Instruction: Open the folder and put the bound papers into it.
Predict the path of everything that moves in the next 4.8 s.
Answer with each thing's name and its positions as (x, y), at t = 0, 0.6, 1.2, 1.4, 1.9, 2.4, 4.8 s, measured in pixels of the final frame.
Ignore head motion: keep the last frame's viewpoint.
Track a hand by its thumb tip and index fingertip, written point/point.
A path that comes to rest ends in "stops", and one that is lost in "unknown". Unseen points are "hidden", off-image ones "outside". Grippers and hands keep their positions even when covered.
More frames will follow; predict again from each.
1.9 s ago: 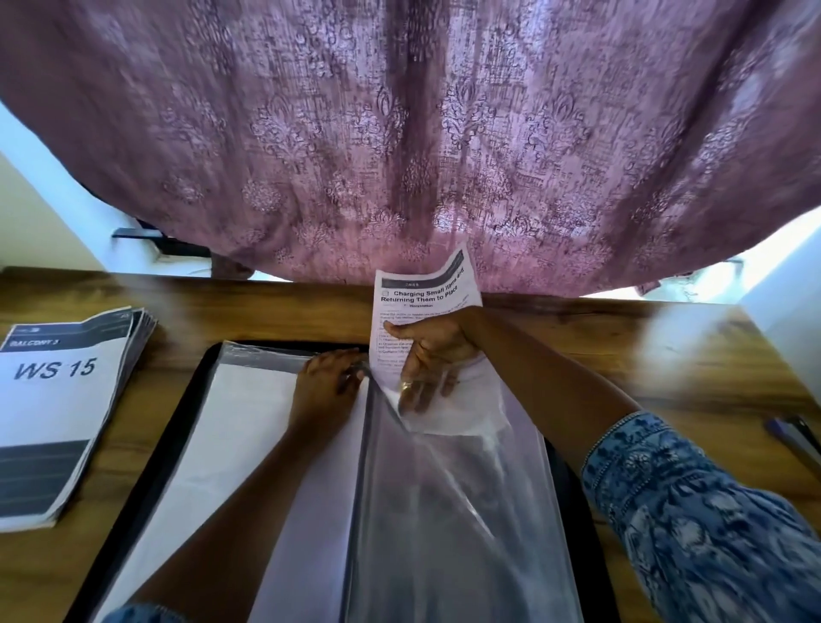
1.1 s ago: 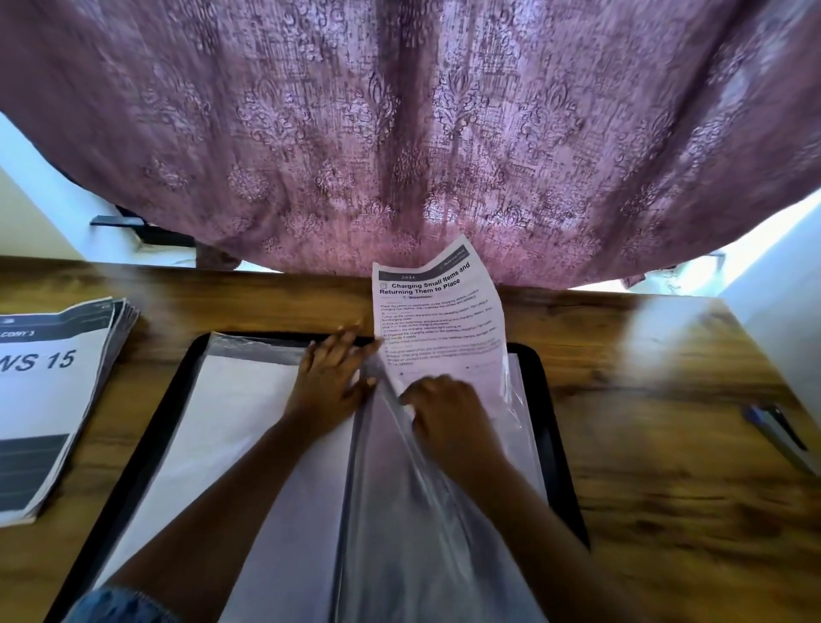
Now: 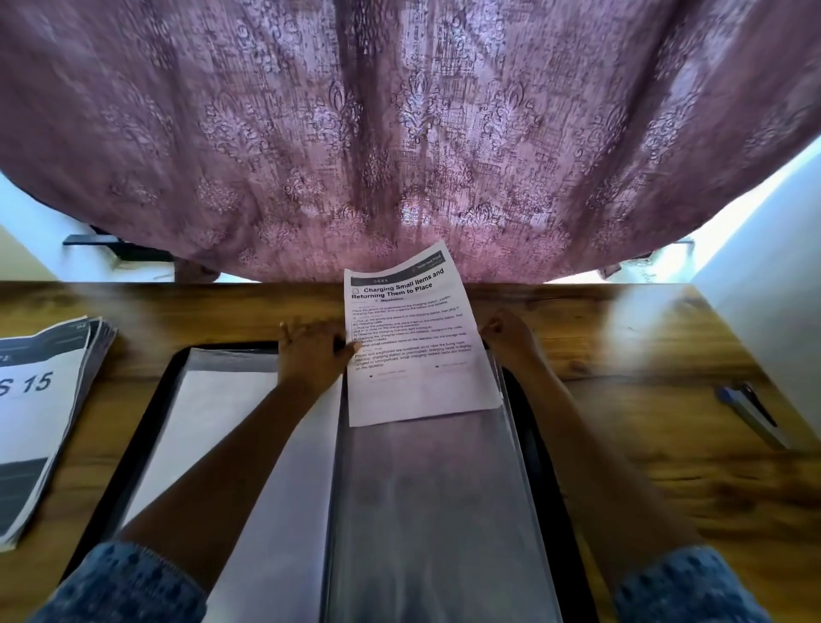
black zippered document folder: (336, 495) (336, 495) (336, 495) (336, 495) (336, 495) (336, 495) (339, 511)
stapled papers titled 'Charging Small Items': (417, 340) (426, 355) (428, 349) (430, 349) (430, 353) (434, 385) (221, 502)
left hand: (358, 338)/(346, 335) (359, 337)/(352, 321) (354, 377)/(351, 349) (353, 377)/(352, 349) (354, 375)/(353, 348) (347, 371)/(351, 349) (145, 482)/(155, 479)
right hand: (485, 332)/(487, 337) (491, 327)/(496, 315) (428, 391)/(461, 363) (386, 412)/(408, 374) (397, 290)/(400, 268) (395, 295)/(394, 290) (284, 533)/(270, 486)

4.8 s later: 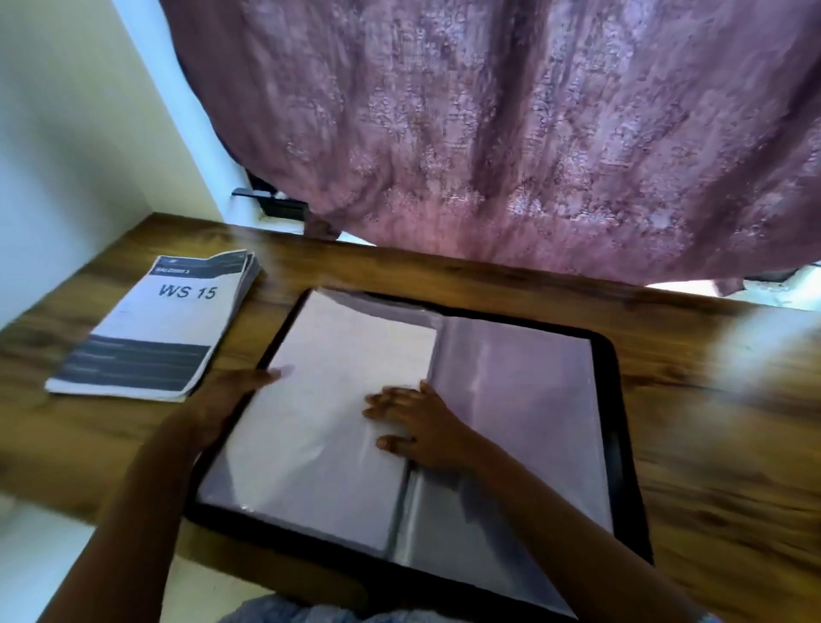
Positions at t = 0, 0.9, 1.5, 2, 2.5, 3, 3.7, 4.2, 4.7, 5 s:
black zippered document folder: (417, 443) (350, 396) stops
stapled papers with 'WS 15' cover: (160, 324) (192, 333) (162, 296) (226, 240) (425, 322) (478, 359) (477, 370) (504, 353) (518, 319) (528, 290)
left hand: (276, 378)/(278, 382) (131, 308)/(94, 310) (98, 281)/(103, 268) (145, 218)/(151, 200) (395, 288)/(407, 279) (449, 349)/(470, 322) (419, 322)/(415, 305) (423, 320)/(421, 305) (431, 331)/(431, 308) (433, 322)/(423, 319)
right hand: (376, 441)/(365, 406) (251, 365)/(257, 339) (227, 364)/(234, 336) (250, 248)/(255, 233) (425, 307)/(421, 299) (484, 329)/(489, 325) (481, 338)/(483, 337) (508, 323)/(513, 316) (518, 295)/(521, 289) (529, 275)/(533, 268)

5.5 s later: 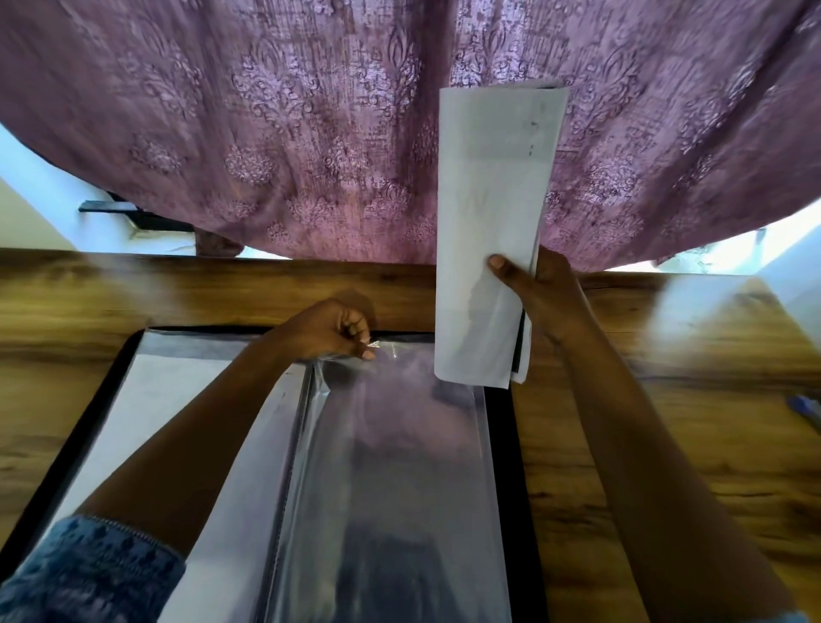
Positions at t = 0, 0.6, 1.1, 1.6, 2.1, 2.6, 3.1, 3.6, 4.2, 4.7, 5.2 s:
stapled papers with 'WS 15' cover: (491, 238) (467, 185) (443, 215) (441, 258) (406, 292) (400, 328) (394, 332) (395, 332) (394, 334) (397, 335) (397, 376)
left hand: (371, 362)/(367, 349) (365, 347)/(367, 343) (360, 370)/(362, 355) (359, 352)/(360, 348) (365, 339)/(368, 338) (374, 272)/(374, 271) (329, 314)/(314, 285) (323, 350)/(318, 314) stops
right hand: (493, 253)/(494, 240) (465, 221)/(465, 210) (426, 245)/(428, 229) (439, 264)/(441, 257) (397, 267)/(413, 260) (416, 295)/(430, 306) (442, 321)/(454, 303) (364, 408)/(375, 369) (385, 389)/(411, 347) (377, 277)/(381, 259) (382, 281)/(378, 272)

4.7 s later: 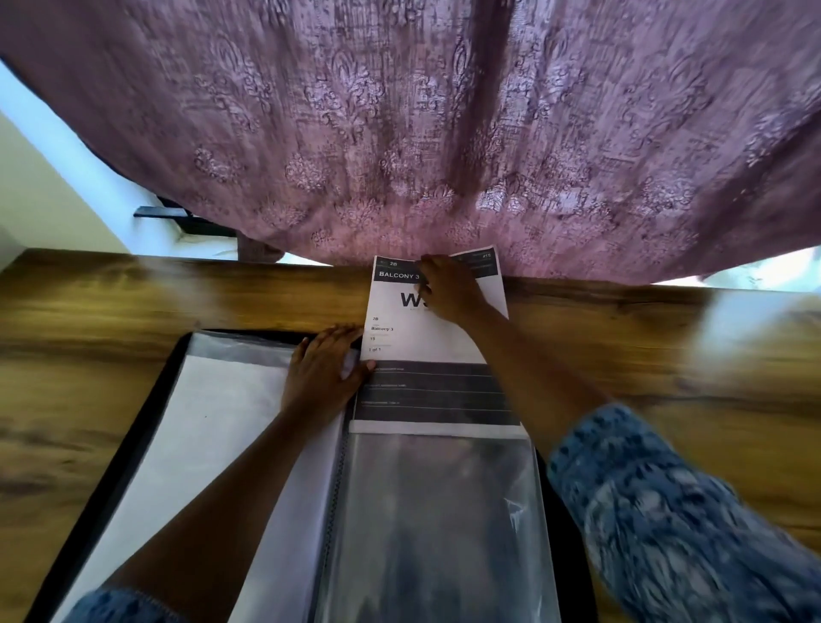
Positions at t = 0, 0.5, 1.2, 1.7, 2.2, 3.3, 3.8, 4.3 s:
black zippered document folder: (336, 486) (336, 486) (336, 486) (336, 486) (336, 486) (357, 495) (332, 589) (476, 511)
stapled papers with 'WS 15' cover: (436, 344) (435, 385) (434, 476) (429, 506) (437, 526) (437, 526) (437, 526) hidden
left hand: (373, 358)/(356, 324) (369, 356)/(358, 326) (369, 356)/(357, 323) (367, 355)/(357, 324) (361, 357)/(359, 326) (154, 473)/(135, 476) (145, 502)/(225, 424) (453, 532)/(458, 459)
right hand: (417, 286)/(420, 268) (421, 289)/(417, 281) (397, 335)/(405, 345) (417, 373)/(411, 372) (368, 525)/(389, 466) (424, 474)/(455, 431) (486, 449)/(481, 449) (548, 475)/(555, 464)

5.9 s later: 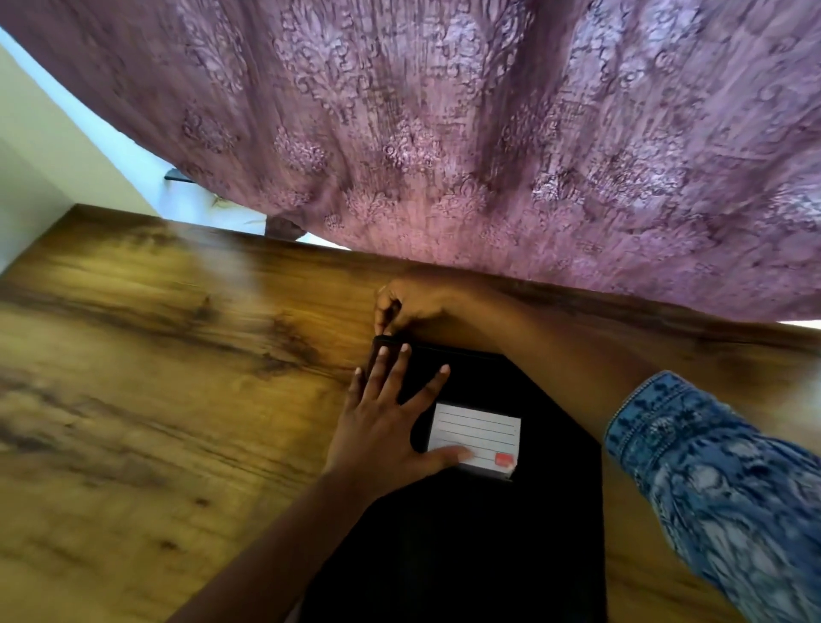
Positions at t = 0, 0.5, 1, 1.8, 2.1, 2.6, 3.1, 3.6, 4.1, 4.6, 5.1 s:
black zippered document folder: (462, 520) (462, 515) (461, 516) (455, 536) (451, 565) (457, 560) (448, 563) (443, 594) (441, 619) (437, 620) (447, 572)
left hand: (466, 447)/(443, 361) (467, 455)/(448, 365) (568, 520)/(560, 420) (574, 518)/(567, 417) (574, 550)/(567, 467) outside outside outside outside outside/(425, 596) (381, 566)/(338, 477)

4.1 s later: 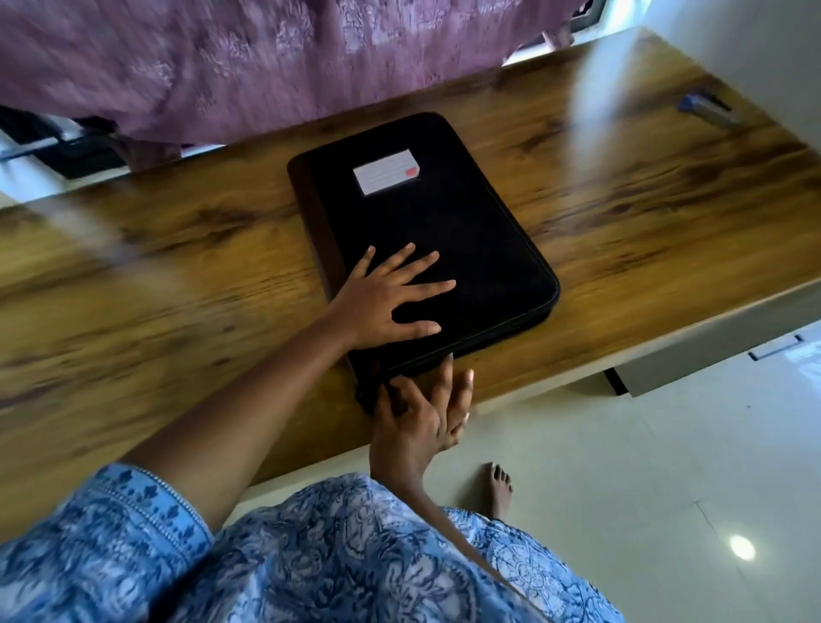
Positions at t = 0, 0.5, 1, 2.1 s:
black zippered document folder: (421, 247) (419, 250) (416, 253) (65, 352)
left hand: (438, 324)/(450, 276) (426, 302)/(411, 265) (376, 273)/(318, 249) (2, 357)/outside
right hand: (376, 388)/(378, 383) (510, 301)/(520, 280) (464, 236)/(487, 226) (122, 336)/(163, 303)

